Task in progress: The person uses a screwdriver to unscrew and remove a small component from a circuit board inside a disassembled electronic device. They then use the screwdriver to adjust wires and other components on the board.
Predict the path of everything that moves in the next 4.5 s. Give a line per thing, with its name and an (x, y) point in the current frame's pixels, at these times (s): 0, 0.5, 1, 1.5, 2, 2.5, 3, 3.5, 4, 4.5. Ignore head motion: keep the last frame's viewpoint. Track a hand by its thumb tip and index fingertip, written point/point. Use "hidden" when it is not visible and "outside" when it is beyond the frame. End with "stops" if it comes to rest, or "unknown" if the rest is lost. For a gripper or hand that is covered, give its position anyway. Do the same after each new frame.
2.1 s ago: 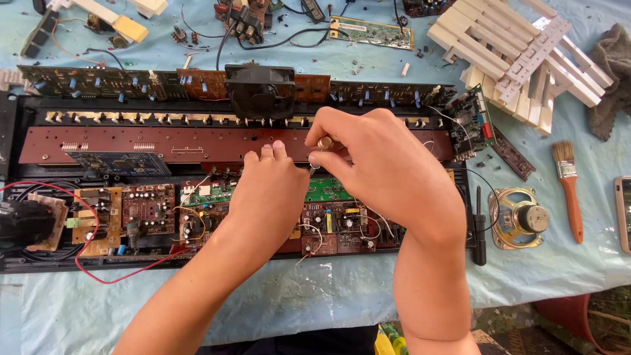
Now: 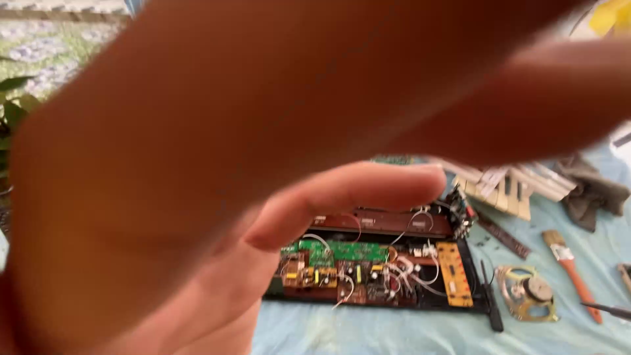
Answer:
clear-handled screwdriver with brass cap: hidden hidden (521, 271) (442, 274) (411, 243) (397, 256) (418, 251) (394, 250) (352, 259) (355, 255)
left hand: (322, 196)/(347, 125) (251, 127)/outside (203, 225)/(192, 87) (349, 231)/(350, 215) (355, 243)/(338, 250) (329, 245)/(327, 259) (365, 293)/(343, 301) (342, 296)/(337, 286) (344, 300)/(335, 279) (344, 301)/(336, 283)

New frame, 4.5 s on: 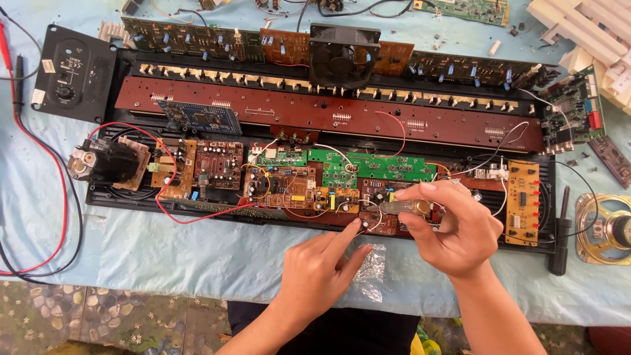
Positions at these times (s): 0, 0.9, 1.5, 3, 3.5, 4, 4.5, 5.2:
clear-handled screwdriver with brass cap: (398, 207) (405, 192) (404, 192) (400, 189) stops
right hand: (406, 218)/(428, 189) (413, 201)/(428, 187) (410, 201)/(425, 187) (391, 198)/(411, 182) (394, 193)/(412, 179) (400, 186)/(406, 171) (400, 189)/(406, 172) (394, 188)/(403, 175)

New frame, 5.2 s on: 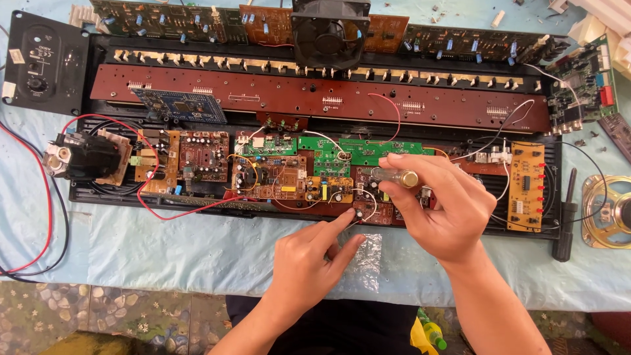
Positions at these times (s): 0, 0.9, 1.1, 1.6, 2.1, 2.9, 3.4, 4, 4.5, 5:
clear-handled screwdriver with brass cap: (390, 176) (392, 176) (392, 176) (393, 176) (393, 175) (389, 175) (405, 181) (412, 201) (388, 209) (308, 274)
left hand: (359, 236)/(353, 213) (360, 236)/(352, 213) (359, 236)/(352, 213) (359, 236)/(353, 213) (359, 236)/(352, 213) (358, 236)/(352, 213) (358, 237)/(351, 213) (353, 240)/(345, 220) (358, 288)/(354, 244) (352, 339)/(337, 244)
right hand: (386, 177)/(395, 163) (386, 180)/(398, 161) (387, 178)/(396, 161) (389, 178)/(398, 161) (389, 179)/(397, 160) (386, 177)/(395, 161) (402, 189)/(415, 167) (434, 226)/(457, 208) (395, 229)/(436, 227) (365, 287)/(346, 271)

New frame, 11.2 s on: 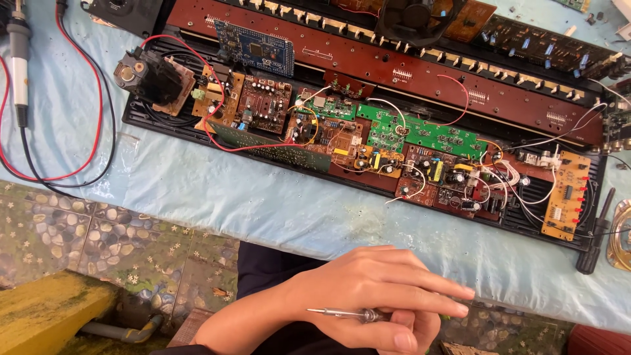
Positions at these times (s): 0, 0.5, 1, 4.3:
left hand: (414, 338)/(462, 313) (404, 311)/(469, 290) (398, 285)/(457, 275) (471, 302)/(511, 296)

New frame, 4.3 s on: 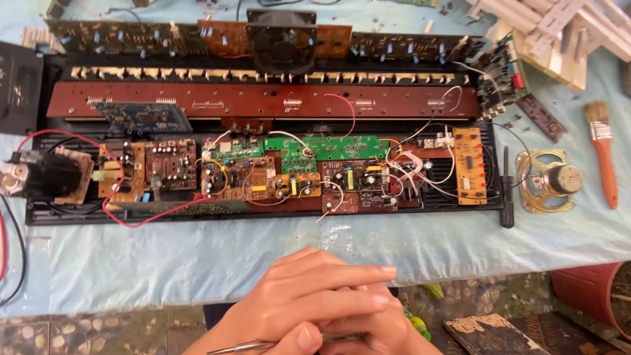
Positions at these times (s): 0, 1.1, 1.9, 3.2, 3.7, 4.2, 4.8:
clear-handled screwdriver with brass cap: (268, 344) (394, 113) (356, 127) (349, 129) (349, 125) (349, 130) (356, 139)
left hand: (314, 334)/(387, 298) (402, 288)/(346, 250) (362, 190)/(330, 119) (365, 189)/(337, 118) stops
right hand: (327, 340)/(331, 323) (392, 122)/(424, 105) (348, 124)/(367, 110) (351, 134)/(361, 120) (357, 133)/(371, 106) (348, 140)/(364, 116) (347, 149)/(365, 135)

